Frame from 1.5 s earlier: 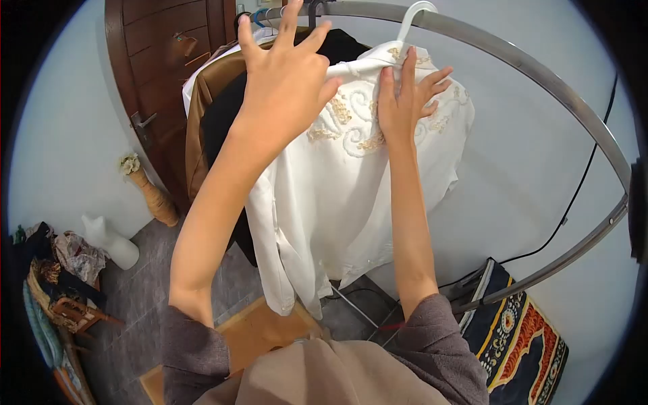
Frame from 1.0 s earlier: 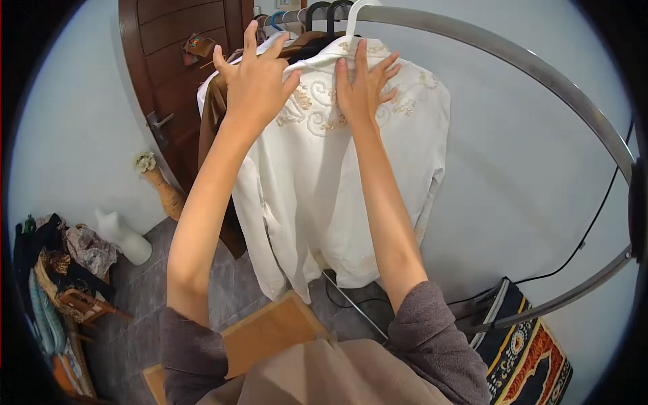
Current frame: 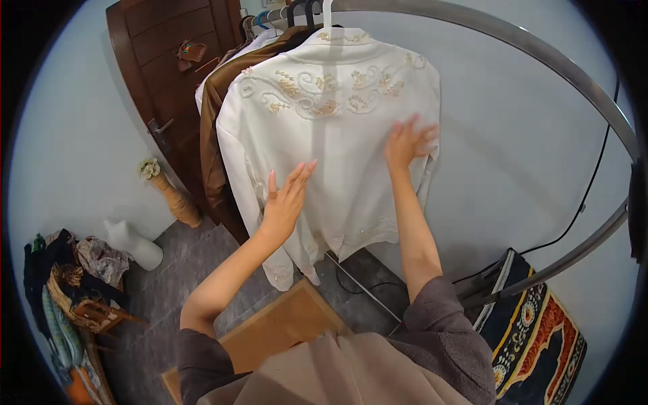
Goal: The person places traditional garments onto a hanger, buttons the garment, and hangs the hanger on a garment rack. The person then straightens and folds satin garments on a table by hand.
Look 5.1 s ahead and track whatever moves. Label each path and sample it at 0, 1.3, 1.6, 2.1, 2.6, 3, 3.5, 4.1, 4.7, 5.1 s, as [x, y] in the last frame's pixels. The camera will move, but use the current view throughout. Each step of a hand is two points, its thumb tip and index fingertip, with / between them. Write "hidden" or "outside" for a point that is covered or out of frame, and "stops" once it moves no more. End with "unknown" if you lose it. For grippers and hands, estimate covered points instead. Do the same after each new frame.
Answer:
left hand: [287, 197]/[300, 172] [351, 259]/[358, 241] [357, 297]/[373, 288] [372, 395]/[390, 403] outside outside unknown
right hand: [385, 124]/[405, 108] [353, 265]/[370, 250] [361, 300]/[378, 289] [371, 401]/outside outside unknown

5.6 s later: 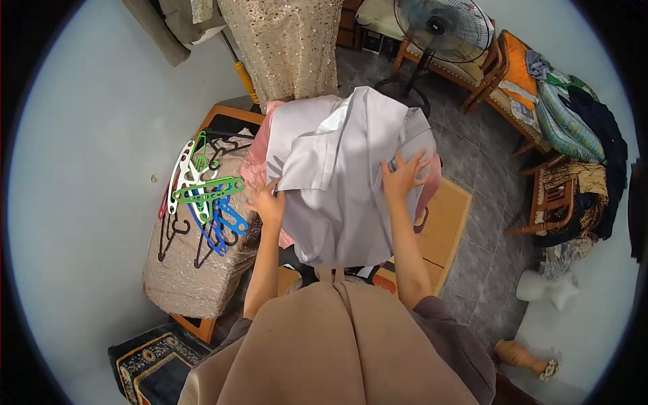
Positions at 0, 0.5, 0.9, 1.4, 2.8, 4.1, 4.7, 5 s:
left hand: [282, 191]/[280, 178] [346, 206]/[314, 176] [322, 200]/[316, 185] [282, 226]/[288, 206] [319, 109]/[314, 97] [254, 160]/[251, 160] [295, 176]/[277, 153] [304, 207]/[294, 190]
right hand: [385, 164]/[398, 152] [369, 171]/[403, 153] [373, 159]/[372, 146] [376, 223]/[368, 215] [338, 118]/[338, 101] [377, 146]/[376, 131] [377, 142]/[375, 130] [359, 166]/[359, 145]

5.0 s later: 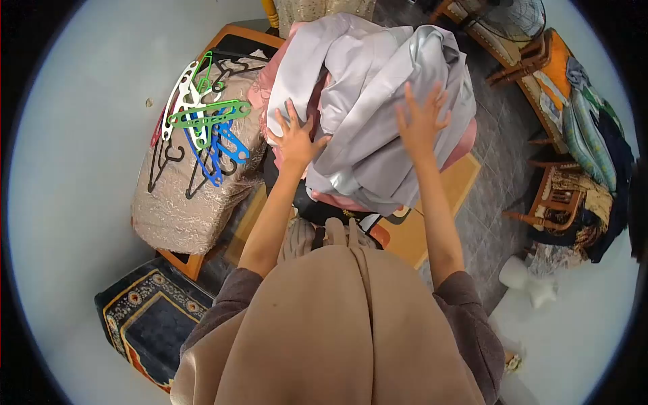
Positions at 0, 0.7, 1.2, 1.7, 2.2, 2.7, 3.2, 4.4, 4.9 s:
silver-gray satin jacket: [377, 111] [368, 112] [373, 112] [367, 110] [354, 107] [364, 95] [355, 91] [338, 93] [336, 89]
left hand: [324, 141]/[314, 120] [334, 159]/[333, 145] [337, 133]/[323, 130] [296, 125]/[289, 125] [275, 125]/[256, 110] [317, 97]/[307, 81] [324, 106]/[319, 98] [272, 108]/[275, 102] [307, 103]/[274, 67]
right hand: [398, 108]/[405, 85] [380, 131]/[373, 133] [390, 133]/[382, 133] [400, 120]/[392, 118] [395, 116]/[386, 113] [312, 70]/[323, 41] [366, 44]/[360, 33] [303, 102]/[280, 82] [331, 70]/[322, 36]

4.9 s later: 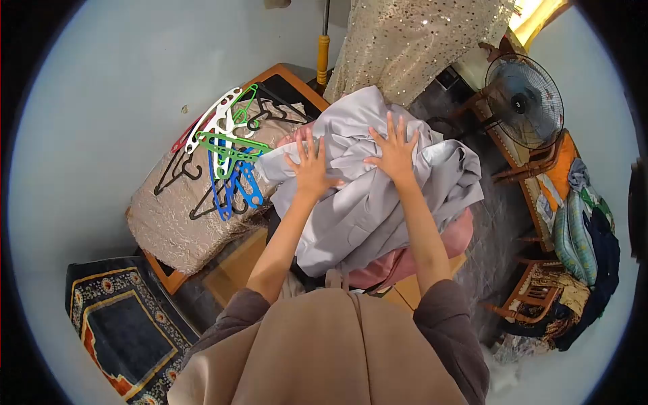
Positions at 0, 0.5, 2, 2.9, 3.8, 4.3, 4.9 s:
silver-gray satin jacket: [367, 180] [375, 180] [364, 185] [367, 190] [347, 188] [352, 189] [354, 192]
left hand: [338, 184]/[320, 142] [324, 182]/[326, 175] [306, 191]/[312, 178] [296, 178]/[292, 169] [250, 172]/[255, 161] [257, 163]/[250, 158] [245, 173]/[241, 179]
right hand: [367, 161]/[370, 128] [387, 169]/[402, 134] [364, 174]/[371, 134] [460, 188]/[444, 175] [345, 170]/[353, 135] [364, 172]/[370, 162] [431, 179]/[424, 165]

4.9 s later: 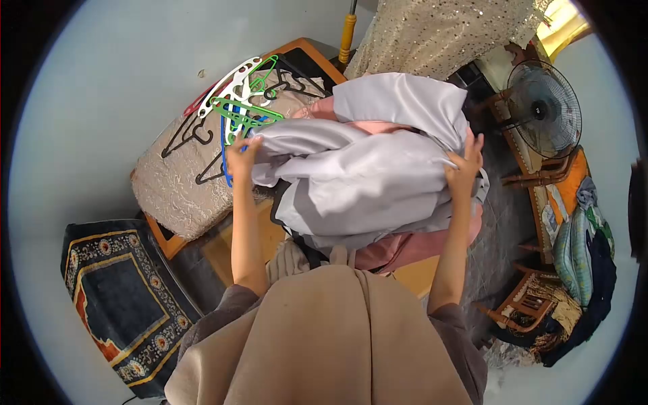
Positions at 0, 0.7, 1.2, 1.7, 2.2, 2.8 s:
silver-gray satin jacket: [370, 167] [383, 175] [385, 163] [389, 170] [386, 179] [399, 166]
left hand: [259, 137]/[254, 143] [304, 138]/[294, 134] [301, 144]/[292, 141] [295, 134]/[297, 122] [344, 173]/[358, 165] [410, 165]/[418, 162]
right hand: [448, 164]/[443, 149] [456, 157]/[448, 131] [334, 129]/[329, 127] [302, 138]/[295, 131] [423, 131]/[472, 135] [442, 142]/[452, 137]

